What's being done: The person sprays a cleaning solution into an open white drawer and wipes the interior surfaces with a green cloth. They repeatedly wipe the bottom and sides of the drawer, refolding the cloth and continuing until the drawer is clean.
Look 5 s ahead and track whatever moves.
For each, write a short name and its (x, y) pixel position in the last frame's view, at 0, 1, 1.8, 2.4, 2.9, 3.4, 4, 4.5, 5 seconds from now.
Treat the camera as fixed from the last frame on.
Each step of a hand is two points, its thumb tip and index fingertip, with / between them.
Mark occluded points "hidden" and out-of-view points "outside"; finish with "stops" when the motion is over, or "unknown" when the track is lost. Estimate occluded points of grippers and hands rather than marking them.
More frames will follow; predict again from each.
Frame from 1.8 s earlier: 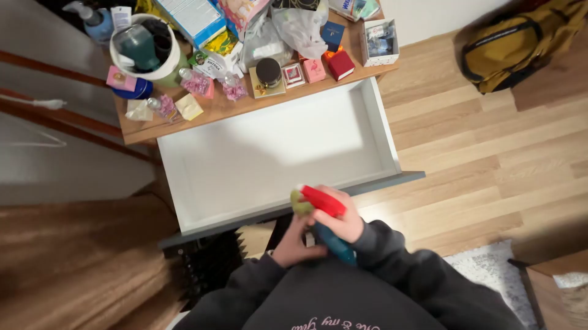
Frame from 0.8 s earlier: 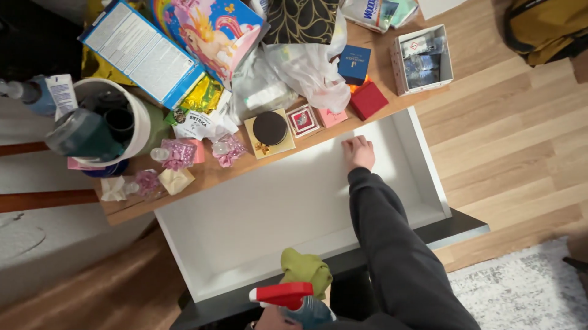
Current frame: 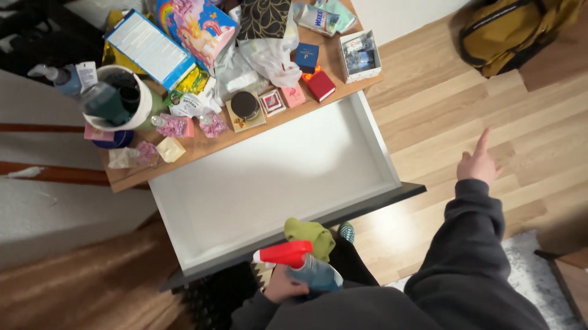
blue spray bottle with red trigger: (306, 268) (377, 257) (392, 230) (386, 212) (382, 238) (374, 224) (284, 223) (263, 269) (319, 262)
green cleaning cloth: (310, 236) (262, 244) (216, 266) (216, 264) (216, 266) (203, 283) (168, 303) (181, 264) (238, 267)
left hand: (309, 290)/(304, 259) (273, 250)/(267, 244) (221, 267)/(187, 259) (217, 267)/(195, 258) (217, 267)/(193, 259) (179, 284)/(180, 280) (149, 308)/(143, 304) (205, 279)/(204, 267) (237, 294)/(245, 292)
right hand: (469, 155)/(478, 133) (368, 213)/(373, 200) (402, 193)/(412, 190) (405, 184)/(418, 185) (381, 204)/(391, 186) (368, 182)/(372, 187) (256, 191)/(266, 198) (228, 239)/(235, 230) (290, 231)/(306, 232)

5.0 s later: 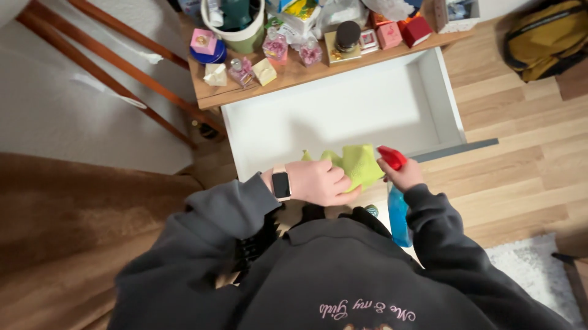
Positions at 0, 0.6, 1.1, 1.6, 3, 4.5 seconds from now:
blue spray bottle with red trigger: (397, 199) (424, 201) (467, 172) (448, 153) (402, 205) (408, 198)
green cleaning cloth: (354, 166) (368, 171) (362, 187) (351, 184) (312, 189) (388, 179)
left hand: (348, 193)/(358, 190) (358, 181)/(372, 178) (360, 183)/(354, 165) (343, 188)/(335, 171) (304, 199)/(309, 183) (415, 207)/(398, 190)
right hand: (372, 166)/(384, 172) (418, 163)/(423, 161) (465, 131)/(467, 136) (423, 110)/(427, 118) (384, 173)/(393, 174) (408, 157)/(409, 168)

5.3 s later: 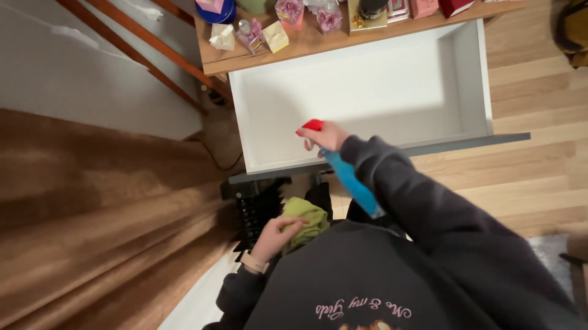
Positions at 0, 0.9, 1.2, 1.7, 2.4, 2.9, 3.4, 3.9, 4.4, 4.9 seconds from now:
blue spray bottle with red trigger: (342, 170) (462, 157) (369, 155) (333, 179) (398, 147) (406, 133) (404, 117) outside outside outside
green cleaning cloth: (304, 222) (318, 190) (315, 186) (298, 143) (403, 102) (417, 90) (406, 58) (380, 79) (397, 86) (403, 85)
left hand: (304, 224)/(307, 221) (315, 185)/(320, 186) (306, 180)/(307, 165) (287, 170)/(277, 139) (423, 158)/(415, 114) (431, 142)/(424, 96) (444, 126)/(409, 95) (376, 82)/(353, 60) (392, 87)/(368, 72) (397, 88)/(374, 72)
right hand: (295, 131)/(303, 145) (494, 90)/(482, 95) (356, 99)/(350, 105) (303, 164)/(316, 142) (510, 82)/(470, 60) (464, 63)/(467, 40) (457, 82)/(453, 42) outside outside outside

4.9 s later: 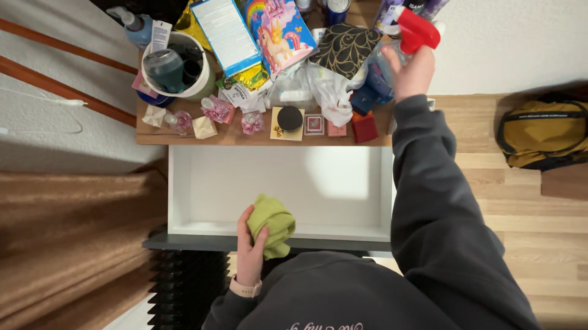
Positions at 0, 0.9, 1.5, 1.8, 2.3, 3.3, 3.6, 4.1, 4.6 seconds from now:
blue spray bottle with red trigger: (390, 60) (368, 74) stops
green cleaning cloth: (272, 225) (297, 201) (290, 187) (290, 187) (290, 187) (290, 187) (290, 187) (298, 179) (295, 160)
left hand: (264, 229)/(253, 207) (292, 244)/(284, 221) outside (297, 274)/(308, 273) (60, 122)/(64, 118) (283, 249)/(284, 246) (155, 128)/(157, 134) (194, 236)/(187, 223) (191, 241)/(187, 227)
right hand: (385, 47)/(400, 48) (311, 194)/(318, 179) (336, 164)/(342, 158) outside/(160, 291) outside outside outside (294, 202)/(283, 178) (283, 162)/(281, 148)

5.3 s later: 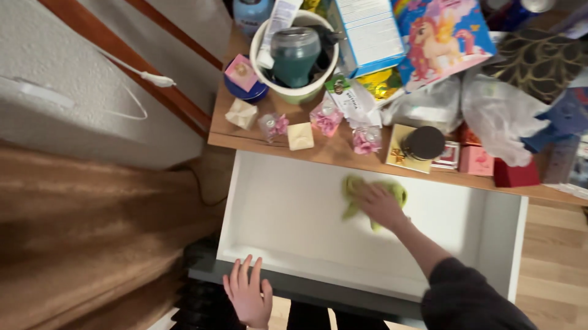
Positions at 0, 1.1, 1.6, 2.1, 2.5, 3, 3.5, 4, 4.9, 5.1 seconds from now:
green cleaning cloth: (374, 199) (292, 229) (303, 242) (297, 230) (326, 202) (288, 232) (280, 176) (399, 205) (296, 178) (284, 174)
right hand: (364, 208)/(354, 198) (282, 242)/(273, 237) (296, 258)/(285, 252) (292, 245)/(280, 240) (325, 216)/(304, 198) (287, 246)/(271, 250) (268, 177)/(261, 165) (389, 199)/(389, 192) (285, 177)/(275, 163) (275, 173)/(269, 157)

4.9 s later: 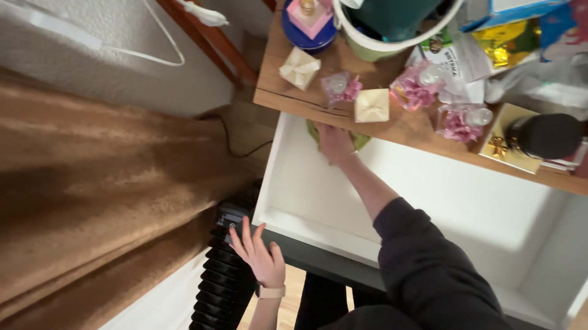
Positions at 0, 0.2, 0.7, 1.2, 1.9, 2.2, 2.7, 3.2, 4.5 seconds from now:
green cleaning cloth: (336, 139) (324, 133) (319, 145) (310, 171) (415, 163) (489, 202) (334, 136) (306, 188) (406, 182)
left hand: (271, 247)/(266, 226) (271, 247)/(268, 229) (269, 246)/(266, 229) (269, 245)/(267, 229) (272, 246)/(269, 232) (270, 245)/(271, 233) (269, 244)/(272, 233) (270, 245)/(273, 232) (327, 247)/(322, 230)
right hand: (324, 136)/(314, 119) (313, 131)/(308, 111) (303, 146)/(293, 128) (293, 183)/(279, 175) (399, 178)/(390, 145) (475, 189)/(488, 171) (318, 145)/(308, 123) (292, 208)/(275, 205) (396, 192)/(389, 167)

